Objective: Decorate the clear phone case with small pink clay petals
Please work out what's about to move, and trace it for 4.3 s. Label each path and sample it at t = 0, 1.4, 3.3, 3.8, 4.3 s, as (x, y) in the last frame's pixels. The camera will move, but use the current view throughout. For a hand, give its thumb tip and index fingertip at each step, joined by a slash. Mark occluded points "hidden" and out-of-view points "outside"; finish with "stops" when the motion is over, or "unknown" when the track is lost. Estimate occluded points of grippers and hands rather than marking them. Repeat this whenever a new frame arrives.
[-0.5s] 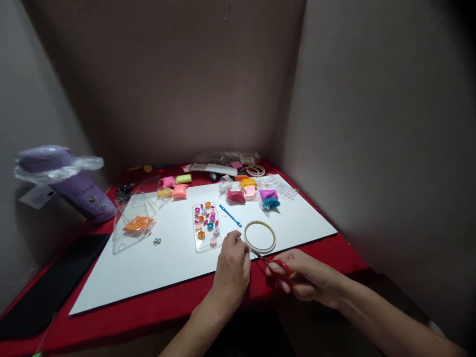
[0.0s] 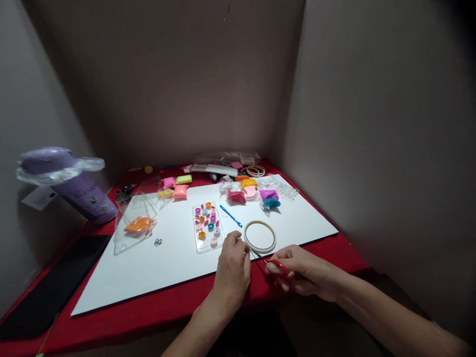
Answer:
red-handled scissors: (273, 265) (289, 241) (299, 225) stops
thin white tape roll: (260, 237) (271, 224) stops
small piece of tape: hidden hidden (170, 267) (205, 244) (207, 244)
left hand: (243, 251)/(251, 254) (242, 247)/(249, 250) (171, 269)/(162, 275) (203, 244)/(203, 251) (206, 242)/(207, 242)
right hand: (267, 267)/(283, 279) (293, 251)/(289, 253) unknown

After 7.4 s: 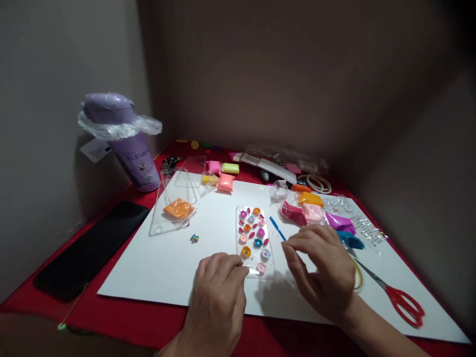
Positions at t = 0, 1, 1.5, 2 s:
left hand: (235, 281)/(253, 277) (254, 261)/(259, 265) (256, 261)/(262, 265) (249, 265)/(260, 267)
right hand: (289, 244)/(289, 250) (274, 277)/(289, 289) stops

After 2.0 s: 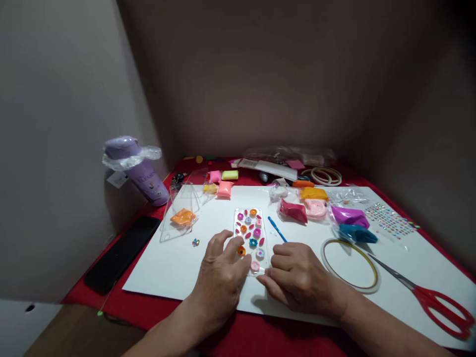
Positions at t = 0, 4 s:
left hand: (240, 264)/(251, 266) outside
right hand: (260, 272)/(278, 287) outside

